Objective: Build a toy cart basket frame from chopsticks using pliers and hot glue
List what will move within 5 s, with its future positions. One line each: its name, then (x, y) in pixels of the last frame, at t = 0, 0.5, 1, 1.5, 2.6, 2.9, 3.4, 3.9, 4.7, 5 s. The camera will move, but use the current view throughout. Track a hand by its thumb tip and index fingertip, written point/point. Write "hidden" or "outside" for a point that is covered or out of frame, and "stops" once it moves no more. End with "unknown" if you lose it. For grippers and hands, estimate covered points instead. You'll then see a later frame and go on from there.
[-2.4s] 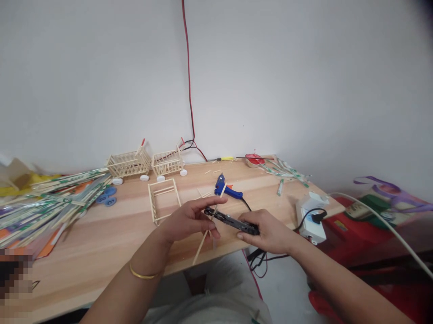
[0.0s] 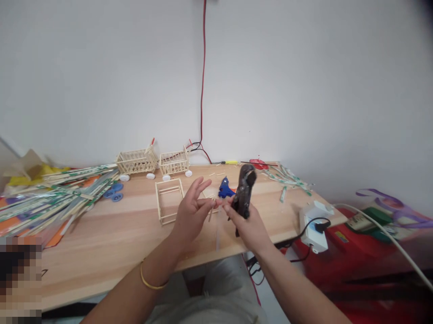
black cutting pliers: (244, 193) (235, 184) (243, 179) (241, 182) (249, 196) (239, 201) (234, 206) (227, 212) (227, 210) (231, 207)
short cut chopstick piece: (211, 211) (216, 224) (223, 203) (223, 202) (214, 191) (211, 194) (208, 197) (212, 201) (217, 199) (221, 198)
short cut chopstick piece: (208, 205) (207, 230) (222, 202) (221, 201) (212, 192) (210, 194) (207, 197) (210, 201) (215, 199) (220, 198)
left hand: (216, 202)/(204, 178) (223, 208)/(221, 192) (223, 209)/(225, 216) (223, 209)/(223, 218) (217, 198)/(221, 199) (213, 191)/(217, 194) (207, 205)/(214, 204) (207, 209)/(213, 216) (212, 206)/(215, 215) (218, 203)/(220, 211)
right hand: (225, 206)/(227, 203) (223, 205)/(226, 203) (232, 189)/(232, 191) (233, 191)/(231, 191) (233, 199)/(234, 200) (223, 206)/(222, 207) (237, 223)/(237, 207) (230, 228)/(232, 212) (231, 219)/(240, 219) (235, 217)/(242, 217)

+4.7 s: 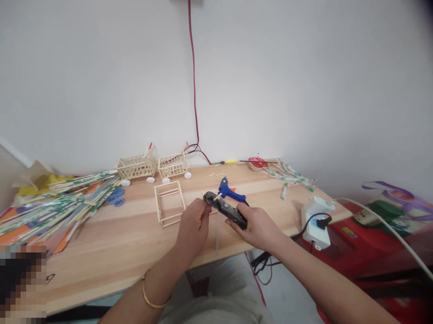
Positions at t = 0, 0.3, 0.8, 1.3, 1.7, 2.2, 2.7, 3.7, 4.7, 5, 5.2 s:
black cutting pliers: (227, 210) (231, 207) (233, 207) (243, 184) (244, 190) (242, 186) stops
short cut chopstick piece: (213, 200) (218, 199) (216, 204) (202, 212) (158, 182) (167, 185) (166, 186) (169, 185) stops
short cut chopstick piece: (212, 200) (216, 199) (214, 204) (199, 212) (156, 181) (153, 182) (144, 188) (150, 189) stops
left hand: (208, 207)/(212, 216) (214, 203)/(218, 212) (218, 204)/(219, 215) (204, 201)/(205, 200) (164, 182)/(156, 184) (162, 182)/(157, 184) (154, 189)/(155, 191) stops
right hand: (229, 220)/(238, 219) (233, 217)/(241, 217) (235, 216)/(243, 216) (235, 185)/(248, 187) (230, 178)/(234, 170) (173, 183)/(172, 187) (177, 184)/(177, 186) (182, 184)/(179, 185) stops

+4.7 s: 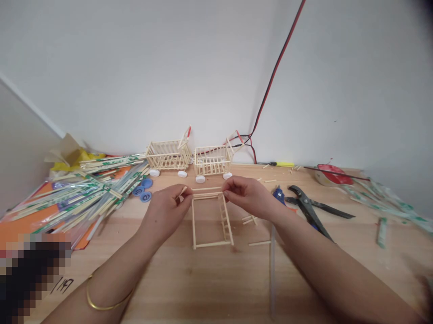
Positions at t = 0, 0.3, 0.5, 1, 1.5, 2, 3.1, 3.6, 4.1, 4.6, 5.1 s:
short cut chopstick piece: (207, 188) (208, 188) (207, 188) (208, 188) (207, 188) (207, 188) (204, 189) (205, 214) (205, 214) (204, 203) (144, 210)
short cut chopstick piece: (182, 192) (182, 191) (181, 191) (181, 191) (182, 191) (182, 191) (181, 191) (171, 184) (173, 189) (188, 203) (108, 224)
left hand: (190, 196)/(192, 199) (191, 195)/(191, 198) (191, 195)/(190, 198) (191, 196)/(191, 200) (190, 196)/(192, 200) (191, 195)/(191, 199) (190, 197)/(192, 200) (176, 187)/(174, 198) (179, 194)/(176, 205) (186, 211)/(189, 213) (136, 231)/(132, 236)
right hand: (226, 194)/(223, 196) (226, 195)/(223, 196) (227, 195)/(224, 196) (227, 194)/(224, 195) (226, 194)/(223, 197) (227, 194)/(224, 196) (222, 198)/(219, 196) (226, 194)/(227, 200) (216, 212)/(218, 217) (220, 207)/(222, 205) (230, 238)/(223, 223)

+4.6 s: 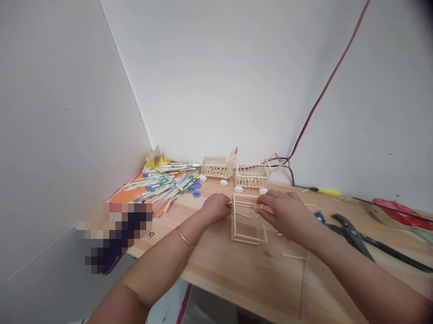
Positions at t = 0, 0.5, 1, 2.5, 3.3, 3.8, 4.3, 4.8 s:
short cut chopstick piece: (244, 205) (208, 195) (271, 275) (305, 273) (309, 263) (348, 246) (345, 303) (356, 289)
short cut chopstick piece: (229, 204) (189, 198) (261, 265) (302, 271) (306, 259) (345, 244) (341, 301) (350, 286)
pair of full-length wooden chopsticks: hidden hidden hidden hidden (215, 198) (306, 238) outside (312, 302)
clear and green chopstick wrapper: hidden hidden hidden hidden (213, 201) (230, 271) (242, 184) (195, 235)
left hand: (227, 210)/(229, 213) (204, 206)/(199, 210) (272, 273)/(283, 275) (178, 173)/(178, 175) (214, 216)/(210, 228) (239, 279)/(229, 293) (254, 190)/(249, 192) unknown
right hand: (259, 208)/(260, 208) (269, 224)/(263, 215) (270, 269)/(265, 268) (297, 270)/(290, 270) (299, 265)/(290, 260) (362, 227)/(341, 224) (338, 287)/(323, 285) (352, 274)/(336, 271)

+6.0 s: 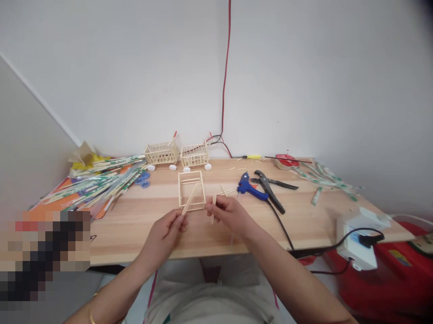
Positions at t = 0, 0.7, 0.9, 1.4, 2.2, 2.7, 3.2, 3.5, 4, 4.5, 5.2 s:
short cut chopstick piece: (214, 207) (211, 204) (210, 209) (209, 215) (209, 219) (209, 220) (209, 214) (207, 213) (208, 215) stops
short cut chopstick piece: (212, 207) (210, 204) (209, 209) (208, 215) (208, 219) (207, 220) (208, 214) (206, 213) (207, 215) stops
pair of full-length wooden chopsticks: (187, 204) (191, 192) (201, 198) (207, 201) (205, 207) (205, 207) (208, 206) (207, 204) (207, 205) (209, 206) (207, 199)
left hand: (187, 216)/(190, 221) (192, 204)/(196, 208) (202, 206)/(206, 211) (208, 217)/(208, 219) (208, 222)/(209, 224) (208, 223)/(210, 224) (210, 222)/(210, 225) (209, 221)/(208, 225) (208, 219)/(208, 225) (208, 226)/(210, 229) (204, 229)/(209, 226)
right hand: (208, 205)/(209, 212) (205, 209)/(202, 214) (205, 216)/(203, 220) (203, 224)/(200, 225) (205, 228)/(206, 232) (206, 233)/(207, 232) (213, 218)/(211, 220) (210, 223)/(208, 220) (206, 221)/(209, 222) (206, 223)/(206, 222) (205, 220)/(208, 223)

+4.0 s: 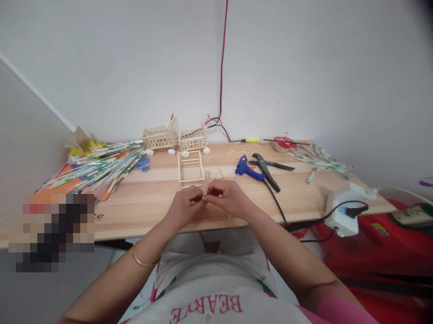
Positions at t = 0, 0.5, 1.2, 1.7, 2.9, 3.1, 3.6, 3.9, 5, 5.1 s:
short cut chopstick piece: (206, 191) (207, 192) (208, 192) (207, 203) (221, 184) (239, 178) (224, 176) (215, 180) (220, 183) (220, 183)
short cut chopstick piece: (205, 191) (205, 192) (207, 192) (206, 203) (219, 184) (238, 178) (222, 176) (213, 181) (218, 186) (218, 186)
pair of full-length wooden chopsticks: (206, 184) (207, 185) (206, 180) (202, 183) (188, 172) (183, 180) (188, 186) (188, 186) (204, 185) (204, 185)
left hand: (207, 197)/(207, 203) (206, 203)/(209, 206) (203, 206)/(208, 204) (207, 196)/(205, 192) (195, 187)/(195, 188) (189, 192)/(189, 194) (194, 197)/(193, 198) (194, 198)/(193, 199) (209, 194)/(206, 195) (209, 194)/(206, 194)
right hand: (204, 198)/(208, 199) (205, 201)/(205, 200) (203, 198)/(207, 201) (204, 198)/(205, 203) (213, 189)/(212, 191) (236, 174)/(237, 178) (219, 172)/(224, 176) (217, 177)/(218, 178) (263, 169)/(273, 163) (262, 168)/(273, 166)

